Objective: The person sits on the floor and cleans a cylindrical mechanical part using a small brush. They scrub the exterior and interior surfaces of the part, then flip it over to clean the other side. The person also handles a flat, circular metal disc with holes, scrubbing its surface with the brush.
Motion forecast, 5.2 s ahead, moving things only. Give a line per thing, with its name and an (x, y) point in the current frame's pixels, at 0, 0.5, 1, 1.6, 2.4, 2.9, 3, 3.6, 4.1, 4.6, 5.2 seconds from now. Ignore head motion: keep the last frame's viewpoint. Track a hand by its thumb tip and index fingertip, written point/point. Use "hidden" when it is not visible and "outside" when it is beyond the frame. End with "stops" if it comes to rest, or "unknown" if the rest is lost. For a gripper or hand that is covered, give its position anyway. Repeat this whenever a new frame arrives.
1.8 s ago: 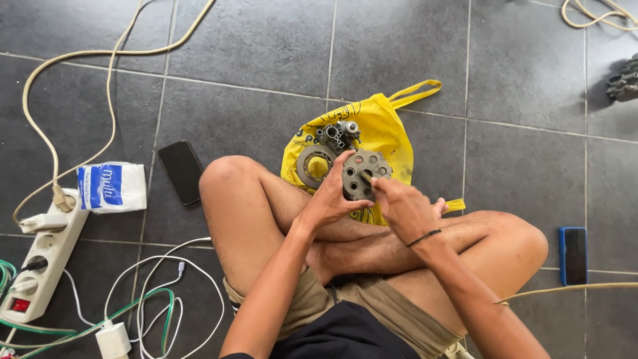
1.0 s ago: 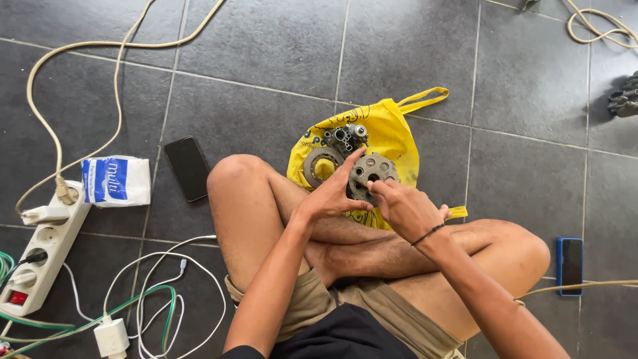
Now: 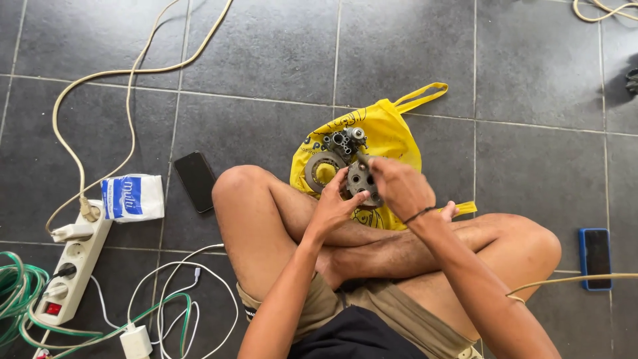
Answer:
small brush with yellow handle: (366, 162) (361, 169) (363, 173) (373, 175) (363, 181) (362, 179) (370, 168) (365, 175) (368, 163) (391, 170) (384, 178)
left hand: (367, 193)/(357, 166) (362, 193)/(351, 169) (371, 192)/(355, 165) (372, 191)/(351, 165) (374, 192)/(354, 165) (370, 191)/(351, 165) (371, 191)/(351, 164) (370, 191)/(352, 165) (370, 192)/(359, 170) (369, 189)/(352, 152) (385, 207)/(365, 152)
right hand: (377, 170)/(372, 171) (370, 178)/(365, 178) (372, 183)/(369, 182) (381, 190)/(377, 187) (371, 191)/(371, 192) (372, 187)/(367, 188) (377, 179)/(375, 176) (375, 186)/(371, 185) (377, 174)/(373, 171) (394, 175)/(392, 174) (389, 190)/(385, 187)

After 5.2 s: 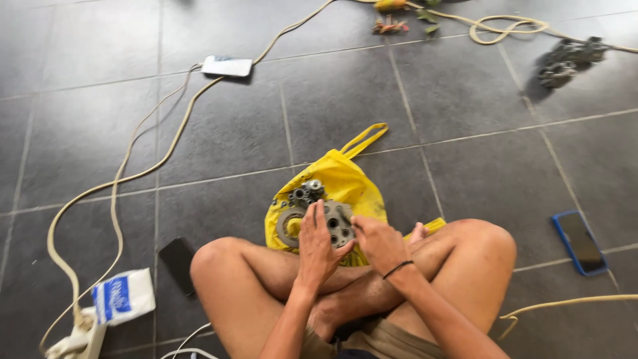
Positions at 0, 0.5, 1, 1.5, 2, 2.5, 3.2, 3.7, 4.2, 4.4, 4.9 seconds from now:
small brush with yellow handle: (348, 217) (346, 228) (345, 228) (347, 225) (351, 216) (354, 211) (352, 226) (355, 230) (355, 229) (353, 215) (353, 218)
right hand: (355, 227)/(352, 225) (353, 240)/(351, 238) (353, 236)/(351, 233) (354, 235)/(352, 232) (352, 222)/(353, 222) (357, 216)/(357, 217) (356, 233)/(358, 232) (358, 238)/(358, 236) (357, 235)/(357, 233) (355, 220)/(355, 219) (354, 225)/(355, 223)

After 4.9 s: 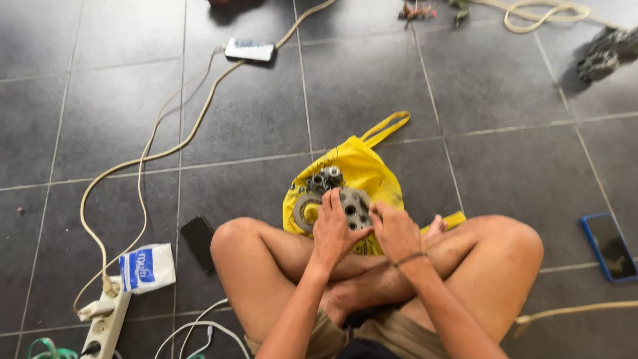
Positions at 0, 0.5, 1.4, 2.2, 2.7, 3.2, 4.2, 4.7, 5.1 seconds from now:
right hand: (371, 214)/(372, 212) (374, 220)/(374, 218) (373, 206)/(374, 204) (380, 222)/(380, 217) (376, 226)/(377, 223) (378, 221)/(379, 223) (377, 208)/(378, 209) (382, 212)/(383, 209) (385, 210)/(386, 205)

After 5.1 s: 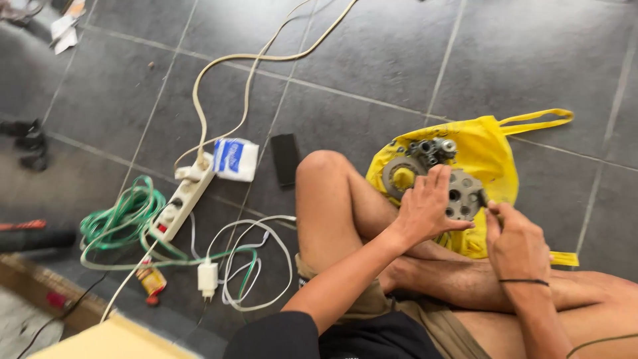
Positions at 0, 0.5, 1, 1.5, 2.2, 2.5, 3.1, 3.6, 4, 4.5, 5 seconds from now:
small brush with yellow handle: (486, 203) (482, 205) (487, 209) (477, 220) (475, 203) (511, 221) outside (534, 205) (517, 198) (517, 212) (516, 202)
left hand: (473, 226)/(448, 167) (469, 223)/(449, 168) (469, 226)/(450, 167) (470, 223)/(446, 166) (469, 223)/(444, 165) (471, 226)/(446, 166) (471, 226)/(449, 166) (466, 234)/(452, 163) (466, 231)/(453, 168) (463, 229)/(457, 166) (458, 228)/(455, 167)
right hand: (488, 214)/(489, 208) (486, 216)/(486, 208) (488, 218)/(488, 216) (478, 229)/(478, 228) (474, 212)/(469, 213) (509, 232)/(508, 227) outside (499, 198)/(501, 202) (476, 203)/(490, 197) (473, 215)/(486, 213) (472, 201)/(486, 203)

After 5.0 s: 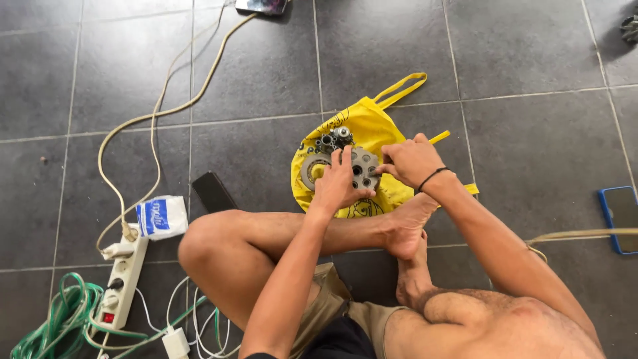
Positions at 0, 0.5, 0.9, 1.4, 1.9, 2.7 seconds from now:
small brush with yellow handle: (410, 156) (410, 163) (402, 160) (395, 155) (399, 157) (399, 159)
left hand: (372, 195)/(349, 147) (376, 196)/(351, 146) (376, 196)/(350, 147) (377, 193)/(347, 142) (372, 189)/(332, 151) (373, 189)/(334, 152)
right hand: (379, 169)/(390, 165) (375, 172)/(388, 171) (369, 171)/(384, 169) (366, 170)/(375, 166) (369, 167)/(380, 163) (368, 168)/(381, 167)

